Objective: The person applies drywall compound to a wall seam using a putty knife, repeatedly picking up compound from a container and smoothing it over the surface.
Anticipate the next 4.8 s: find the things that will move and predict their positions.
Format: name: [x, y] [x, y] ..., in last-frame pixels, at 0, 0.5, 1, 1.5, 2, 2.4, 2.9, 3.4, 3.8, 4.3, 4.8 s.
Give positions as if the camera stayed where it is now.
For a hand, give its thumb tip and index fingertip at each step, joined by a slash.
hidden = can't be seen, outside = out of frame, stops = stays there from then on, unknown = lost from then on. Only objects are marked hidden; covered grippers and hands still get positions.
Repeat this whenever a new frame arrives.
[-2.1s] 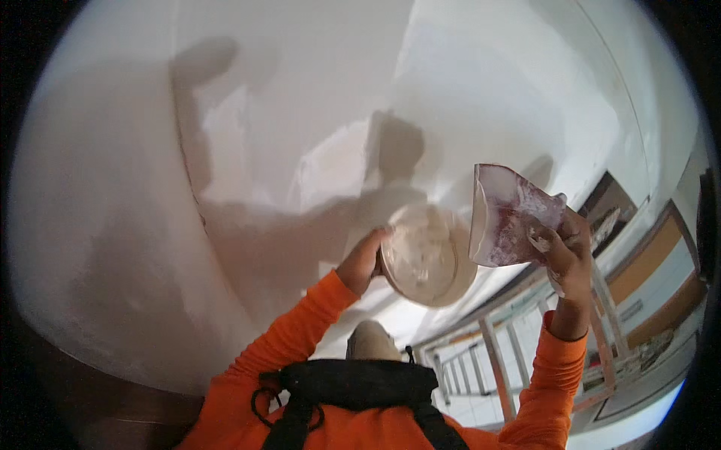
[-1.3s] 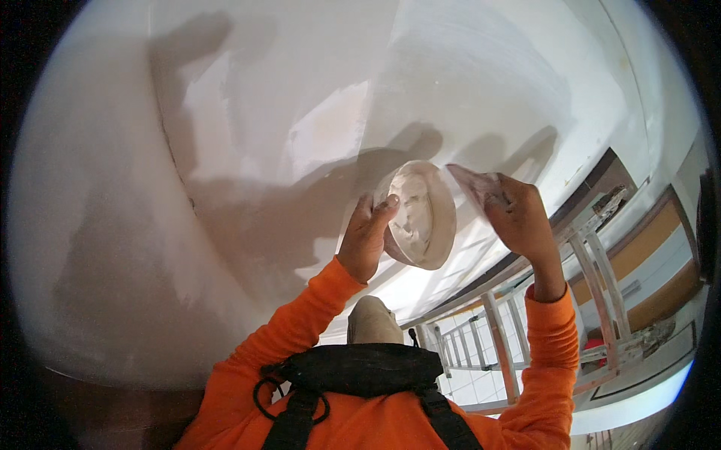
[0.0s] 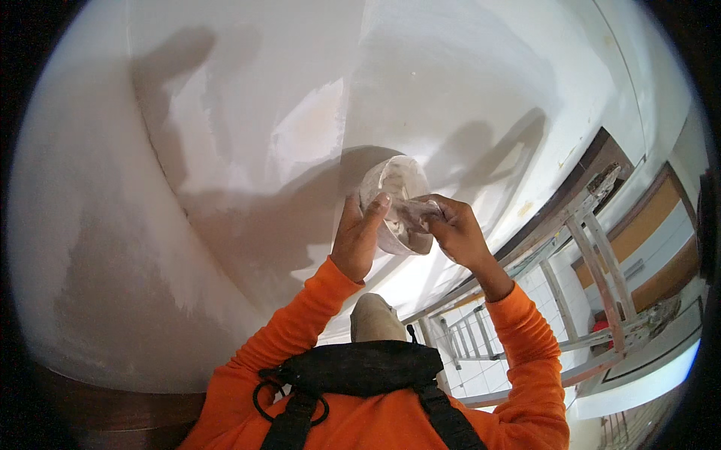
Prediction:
round tub of drywall compound: [397, 204] [416, 211] [419, 210] [415, 212] [401, 225] [429, 261] [430, 247] [424, 245] stops
wide purple putty scraper: [417, 213] [441, 201] [420, 215] [432, 241] [447, 243] outside hidden hidden hidden hidden hidden
left hand: [390, 206]/[385, 189] [380, 187]/[397, 185] [386, 200]/[399, 185] [392, 194]/[402, 190] [383, 212]/[394, 216] [415, 228]/[425, 238] [418, 215]/[426, 229] [409, 208]/[422, 216] [413, 212]/[422, 217] [410, 207]/[421, 213] [408, 207]/[420, 215]
right hand: [430, 217]/[415, 205] [463, 202]/[451, 186] [449, 224]/[432, 206] [451, 248]/[439, 237] [456, 221]/[436, 230] outside unknown

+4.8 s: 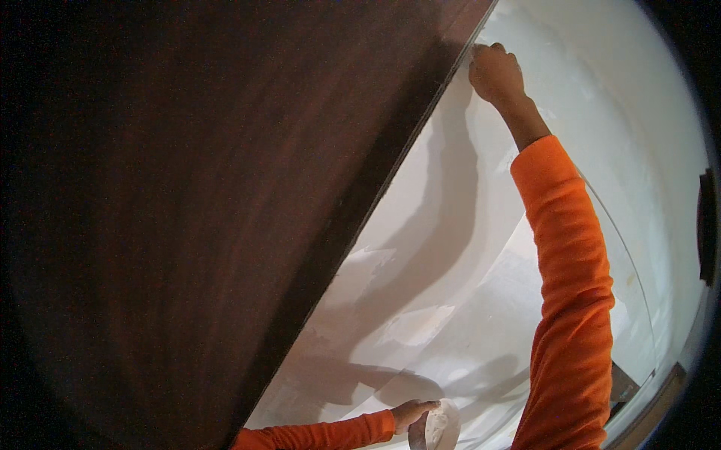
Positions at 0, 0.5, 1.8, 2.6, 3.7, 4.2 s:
wide purple putty scraper: [475, 52] [380, 196] [461, 52] [467, 31] [511, 58] [426, 212]
right hand: [479, 61]/[469, 47] [393, 218]/[392, 203] [476, 70]/[471, 61] [482, 46]/[476, 35] [525, 71]/[514, 54] [437, 212]/[429, 203]

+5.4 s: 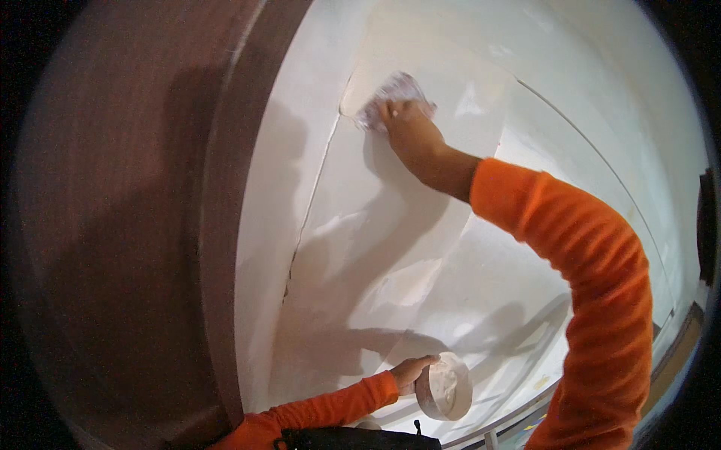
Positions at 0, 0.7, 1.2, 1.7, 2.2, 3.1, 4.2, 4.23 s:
round tub of drywall compound: [444, 387] [450, 394] [449, 387] [448, 388] [447, 384] [445, 384] [453, 372] [451, 372]
wide purple putty scraper: [394, 103] [387, 49] [334, 221] [373, 145] [356, 119] [343, 171] [522, 338] [518, 341]
left hand: [437, 359]/[447, 364] [454, 365]/[459, 372] [448, 359]/[456, 367] [446, 357]/[452, 365] [441, 357]/[449, 363] [442, 356]/[453, 361] [428, 347]/[442, 350] [427, 347]/[441, 349]
right hand: [414, 135]/[401, 116] [398, 62]/[401, 53] [351, 237]/[348, 225] [404, 166]/[394, 146] [378, 147]/[357, 134] [351, 178]/[351, 165] [536, 342]/[528, 327] [531, 348]/[522, 333]

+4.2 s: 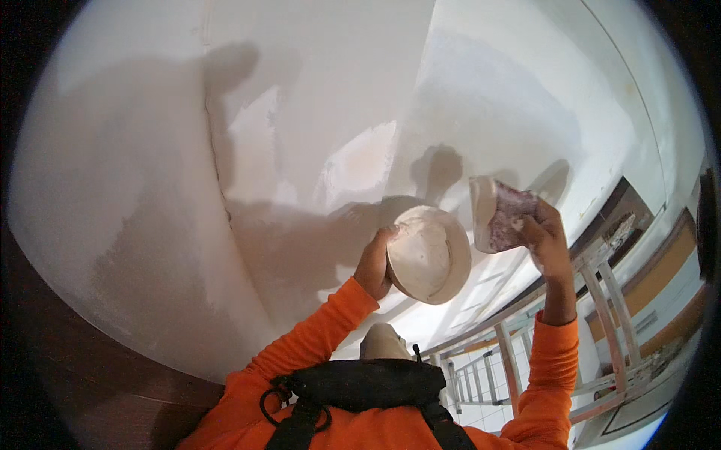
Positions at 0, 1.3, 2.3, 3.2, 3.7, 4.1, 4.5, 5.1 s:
round tub of drywall compound: [428, 255] [431, 270] [432, 272] [439, 282] stops
wide purple putty scraper: [502, 215] [467, 269] outside [235, 125] outside [226, 96] outside outside
left hand: [392, 226]/[413, 228] [406, 249]/[413, 246] [414, 245]/[428, 249] [425, 251]/[437, 257] [433, 253]/[444, 260] stops
right hand: [521, 225]/[507, 204] [479, 255]/[459, 238] outside [241, 152]/[234, 132] outside [246, 84]/[240, 70] outside outside

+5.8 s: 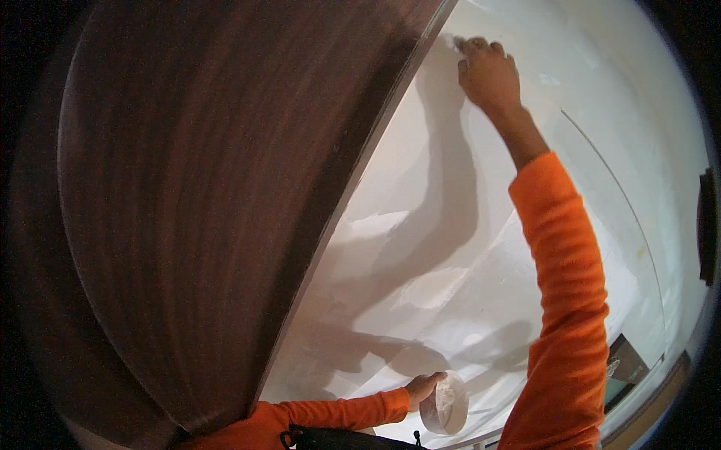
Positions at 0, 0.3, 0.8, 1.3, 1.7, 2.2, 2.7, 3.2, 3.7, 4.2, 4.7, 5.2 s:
wide purple putty scraper: [455, 45] [432, 61] [338, 267] [391, 201] [383, 171] [423, 236] [411, 127] [379, 232] [404, 219] [378, 194] [405, 226] [378, 183]
right hand: [468, 62]/[463, 49] [447, 77]/[447, 71] [358, 283]/[351, 263] [421, 225]/[407, 210] [407, 200]/[390, 190] [424, 275]/[419, 253] [419, 153]/[416, 136] [377, 266]/[374, 240] [418, 236]/[411, 219] [395, 232]/[379, 219] [421, 246]/[414, 233] [379, 196]/[380, 183]

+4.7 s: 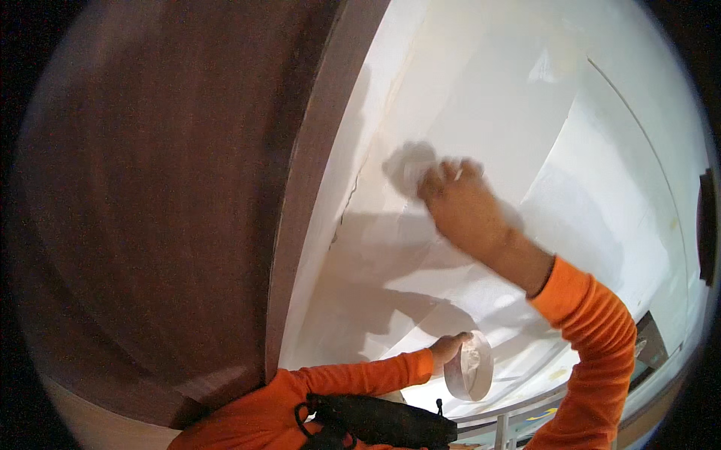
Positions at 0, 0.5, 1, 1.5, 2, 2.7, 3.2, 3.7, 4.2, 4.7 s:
round tub of drywall compound: [469, 366] [466, 366] [464, 366] [468, 370] [467, 370] [464, 361] [465, 359] [464, 362] [459, 361] [468, 332]
wide purple putty scraper: [426, 178] [396, 135] [424, 221] [436, 110] [405, 237] [365, 186] [404, 185] [382, 190] [449, 250] [520, 327]
left hand: [470, 336]/[476, 343] [469, 335]/[477, 343] [464, 336]/[469, 346] [470, 339]/[473, 348] [470, 339]/[472, 349] [464, 330]/[469, 338] [462, 329]/[468, 337] [462, 332]/[467, 339] [452, 331]/[460, 340] [448, 302]/[460, 309]
right hand: [444, 199]/[437, 186] [397, 148]/[398, 134] [429, 223]/[423, 217] [442, 137]/[436, 119] [422, 243]/[410, 229] [379, 222]/[361, 207] [429, 217]/[416, 192] [376, 214]/[368, 187] [477, 260]/[462, 237] [532, 331]/[527, 318]

